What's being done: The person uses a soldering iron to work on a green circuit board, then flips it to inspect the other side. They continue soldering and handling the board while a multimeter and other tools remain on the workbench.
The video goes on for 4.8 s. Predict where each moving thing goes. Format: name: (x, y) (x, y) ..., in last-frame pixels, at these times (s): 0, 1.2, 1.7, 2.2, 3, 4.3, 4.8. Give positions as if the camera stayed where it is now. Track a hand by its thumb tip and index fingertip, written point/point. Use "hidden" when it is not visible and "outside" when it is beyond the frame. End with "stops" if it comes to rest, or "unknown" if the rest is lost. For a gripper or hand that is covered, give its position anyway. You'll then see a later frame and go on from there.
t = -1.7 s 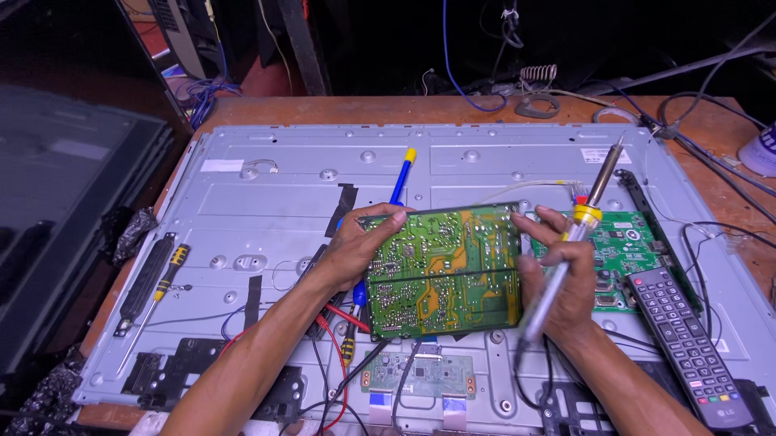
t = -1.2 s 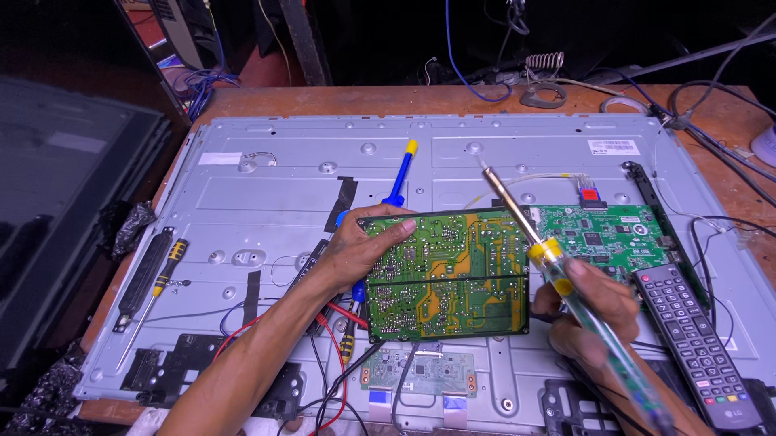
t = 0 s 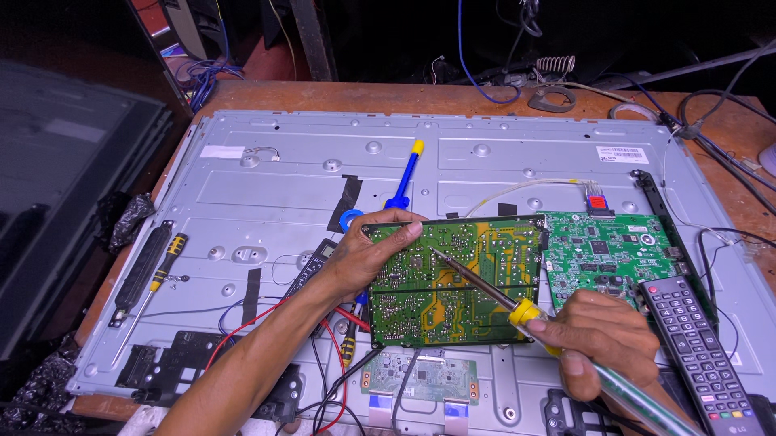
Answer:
soldering iron with yellow collar: (531, 320) (535, 317) (530, 312) (540, 322) (550, 310) stops
left hand: (419, 229)/(425, 228) (416, 230)/(424, 229) (422, 228)/(423, 222) (424, 229)/(425, 227) (424, 230)/(428, 233) (424, 237)/(428, 232) (432, 250)/(429, 233)
right hand: (568, 351)/(532, 325) (539, 326)/(552, 325) (538, 329)/(545, 325) (544, 333)/(556, 331) (562, 318)/(574, 314) (575, 314)/(585, 307) (568, 315)/(579, 312)

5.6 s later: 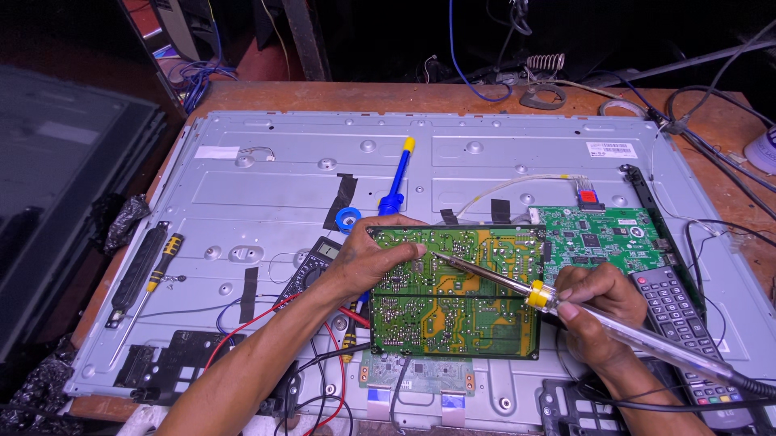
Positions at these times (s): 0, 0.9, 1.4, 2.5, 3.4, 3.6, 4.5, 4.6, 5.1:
green and yellow circuit board: (456, 292) (456, 295) (465, 291) (463, 299) (463, 299) (463, 299) (461, 297) (460, 298) (466, 254)
soldering iron with yellow collar: (548, 299) (563, 290) (527, 249) (518, 253) (508, 256) (506, 256) (519, 250) (519, 250) (567, 259)
left hand: (423, 249)/(425, 234) (424, 250)/(425, 234) (422, 230)/(424, 226) (348, 242)/(352, 228) (472, 281)/(475, 284) (479, 279)/(481, 279) (431, 232)/(428, 239) (431, 231)/(430, 235) (448, 185)/(445, 179)
right hand: (562, 301)/(575, 300) (580, 294)/(592, 292) (529, 258)/(538, 252) (515, 272)/(516, 260) (496, 282)/(494, 268) (498, 277)/(494, 270) (506, 270)/(502, 257) (507, 271)/(504, 259) (551, 287)/(555, 272)

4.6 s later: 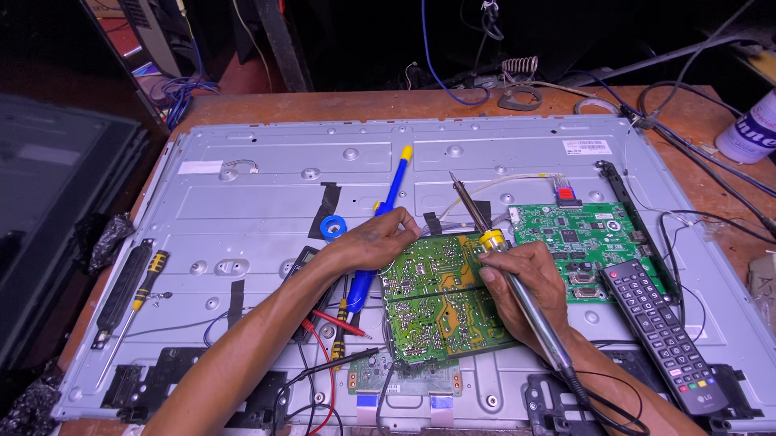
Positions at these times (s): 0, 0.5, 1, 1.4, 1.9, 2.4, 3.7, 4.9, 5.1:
green and yellow circuit board: (446, 298) (447, 255) (429, 275) (425, 278) stops
soldering iron with yellow collar: (497, 248) (545, 254) (530, 246) (518, 250) (517, 253) (484, 253) (519, 256) (510, 273) (508, 274)
short piece of solder wire: hidden (440, 184) (404, 217) (399, 223) (397, 225) hidden hidden hidden hidden
left hand: (413, 234)/(413, 238) (424, 188)/(422, 182) (392, 219)/(391, 216) (387, 224)/(387, 221) (386, 226)/(380, 221) (397, 244)/(388, 242) (387, 240)/(376, 238) stops
right hand: (488, 269)/(483, 257) (531, 282)/(534, 268) (531, 268)/(526, 255) (528, 277)/(520, 259) (532, 274)/(527, 257) (472, 280)/(469, 267) (530, 270)/(534, 250) (524, 286)/(521, 269) (520, 287)/(518, 271)

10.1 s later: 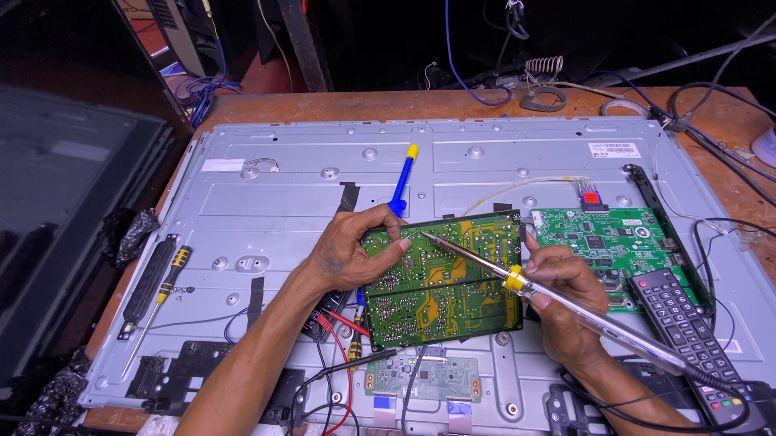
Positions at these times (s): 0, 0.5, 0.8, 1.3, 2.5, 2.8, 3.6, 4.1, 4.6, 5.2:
soldering iron with yellow collar: (523, 282) (520, 283) (520, 285) (518, 288) (519, 286) (519, 286) (534, 278) (540, 271) stops
left hand: (406, 242)/(393, 243) (407, 242)/(395, 241) (407, 242)/(393, 240) (410, 241)/(395, 238) (407, 242)/(390, 243) (411, 243)/(392, 243) (409, 243)/(389, 245) (403, 241)/(388, 240) (361, 192)/(359, 200) (362, 204)/(374, 208)
right hand: (538, 293)/(534, 277) (536, 294)/(529, 277) (533, 298)/(530, 280) (528, 301)/(528, 286) (532, 298)/(532, 283) (531, 300)/(530, 283) (548, 294)/(549, 273) (555, 293)/(555, 267) (558, 296)/(558, 272) (554, 296)/(557, 274)

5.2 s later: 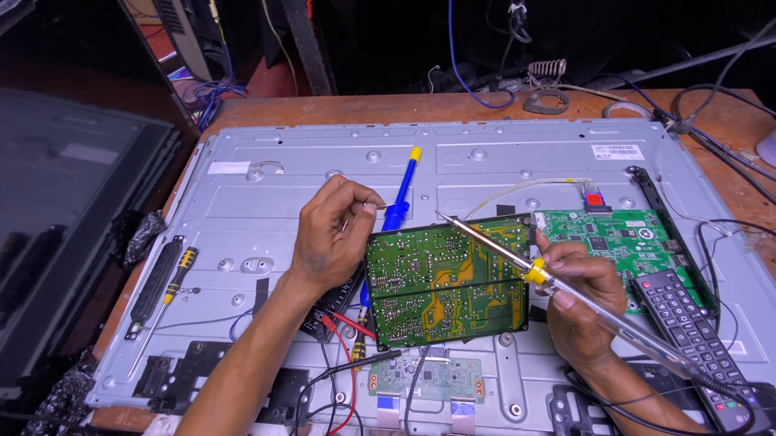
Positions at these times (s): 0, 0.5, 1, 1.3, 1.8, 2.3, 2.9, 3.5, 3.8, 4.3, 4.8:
short piece of solder wire: (384, 206) (405, 231) hidden hidden hidden hidden hidden hidden hidden hidden hidden
left hand: (367, 205)/(379, 209) (396, 238)/(386, 236) (404, 253)/(392, 255) (403, 256)/(391, 255) (404, 255)/(393, 256) (408, 260)/(394, 259) (408, 261)/(394, 260) (408, 260)/(394, 260) stops
right hand: (558, 297)/(560, 275) (556, 302)/(555, 283) (557, 301)/(552, 287) (557, 300)/(550, 284) (555, 300)/(547, 286) (554, 299)/(548, 284) (551, 295)/(543, 278) (553, 295)/(545, 279) stops

